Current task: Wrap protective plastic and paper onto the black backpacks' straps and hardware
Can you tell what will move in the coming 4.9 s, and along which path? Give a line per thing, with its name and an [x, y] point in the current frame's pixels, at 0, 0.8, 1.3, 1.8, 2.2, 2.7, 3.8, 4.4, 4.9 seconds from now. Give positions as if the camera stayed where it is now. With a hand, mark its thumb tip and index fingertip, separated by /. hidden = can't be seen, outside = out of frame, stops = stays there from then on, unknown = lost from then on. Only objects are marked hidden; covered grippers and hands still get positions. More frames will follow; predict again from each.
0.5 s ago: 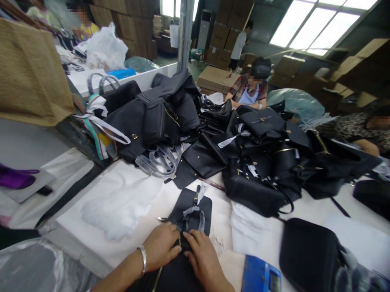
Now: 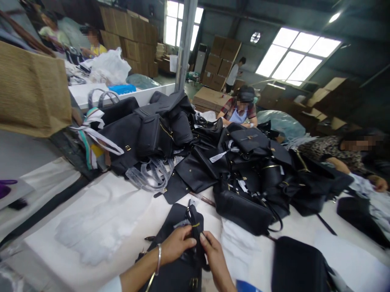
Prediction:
black backpack with straps: [175, 260] [180, 249] [178, 243] [181, 231] [182, 227] [176, 234] [171, 254] outside outside
left hand: [197, 243]/[203, 234] [202, 227]/[200, 229] [200, 228]/[198, 231] [194, 223]/[192, 228] [195, 210]/[195, 210] [200, 202]/[197, 210] [186, 202]/[184, 204] outside unknown
right hand: [202, 234]/[198, 239] [201, 236]/[200, 227] [205, 229]/[202, 229] [220, 210]/[219, 216] [208, 207]/[205, 215] [203, 225]/[200, 232] unknown

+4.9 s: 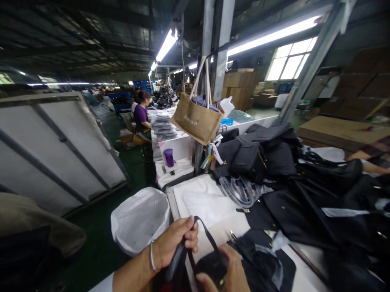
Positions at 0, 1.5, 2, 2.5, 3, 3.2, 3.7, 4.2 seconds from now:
black backpack with straps: [247, 266] hidden hidden [236, 244] [241, 262] [237, 266] [237, 266] [241, 247]
clear plastic strap sleeve: hidden hidden [196, 180] [208, 206] [227, 219] [211, 210] [211, 208] [225, 214]
left hand: [195, 217]/[197, 230] [207, 189]/[207, 189] [198, 178]/[197, 178] [211, 213]/[210, 217] [232, 234]/[227, 238] [217, 219]/[211, 223] [216, 215]/[212, 220] [229, 213]/[229, 220]

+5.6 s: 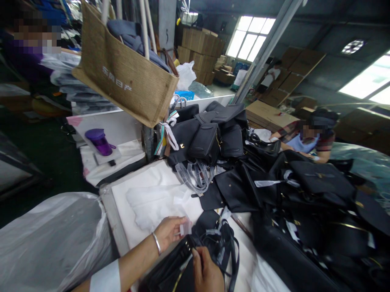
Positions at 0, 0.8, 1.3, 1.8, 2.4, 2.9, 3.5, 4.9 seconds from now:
black backpack with straps: [189, 264] [190, 264] [191, 262] [196, 259] [193, 260] [192, 251] [192, 248] [180, 289]
clear plastic strap sleeve: [182, 217] [185, 219] [188, 217] [193, 215] [198, 213] [207, 213] [204, 220] [207, 225]
clear plastic strap sleeve: hidden hidden hidden hidden hidden hidden [148, 189] [169, 222]
left hand: [188, 218]/[188, 221] [190, 221]/[188, 223] [193, 220]/[189, 225] [200, 230]/[195, 234] [205, 222]/[201, 229] [174, 205]/[176, 206] [146, 188]/[145, 188] [170, 245]/[167, 242]
right hand: [196, 252]/[193, 257] [198, 247]/[195, 243] [197, 240]/[200, 227] [198, 230]/[201, 220] [206, 226]/[205, 217] [216, 228]/[216, 224] [216, 241]/[217, 234] [181, 255]/[178, 255]

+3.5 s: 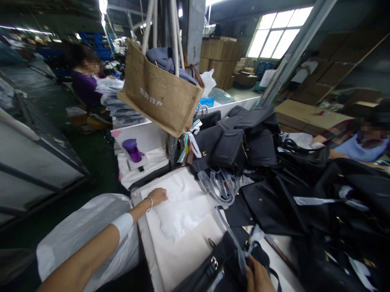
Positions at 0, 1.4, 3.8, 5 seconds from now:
black backpack with straps: [219, 269] outside outside outside
clear plastic strap sleeve: [232, 238] [236, 245] stops
clear plastic strap sleeve: [172, 197] [196, 237] [211, 276] [218, 255]
left hand: [171, 196]/[170, 195] [198, 264]/[194, 259] [220, 291]/[217, 288] [230, 281]/[223, 285]
right hand: [248, 268]/[249, 259] [211, 278]/[206, 277] outside outside/[237, 282]

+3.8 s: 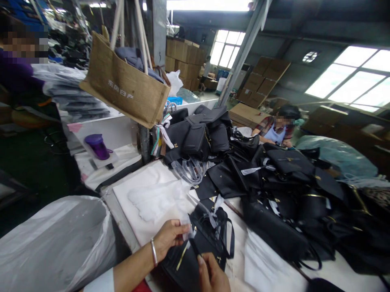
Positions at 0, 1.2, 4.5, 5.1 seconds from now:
black backpack with straps: [195, 253] [199, 240] [201, 245] [193, 247]
clear plastic strap sleeve: [185, 222] [190, 211] outside [143, 277]
left hand: [191, 226]/[190, 229] [198, 222]/[194, 229] outside [145, 273]/[146, 283]
right hand: [200, 259]/[199, 269] [204, 238]/[204, 226] [185, 274]/[174, 280] [187, 256]/[186, 260]

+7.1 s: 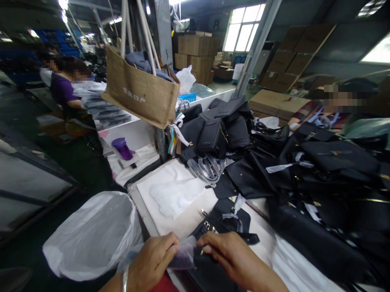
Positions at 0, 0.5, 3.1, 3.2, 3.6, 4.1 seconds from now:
black backpack with straps: [221, 243] [215, 271] [223, 263] [222, 265] [221, 267] [221, 259]
clear plastic strap sleeve: [182, 253] [193, 240] hidden hidden [165, 275] [169, 267]
left hand: [178, 248]/[179, 255] [184, 231]/[188, 235] unknown
right hand: [209, 248]/[200, 248] [209, 258]/[208, 225] [185, 268]/[180, 270] [183, 267]/[180, 271] [192, 266]/[187, 267] [192, 263]/[190, 263]

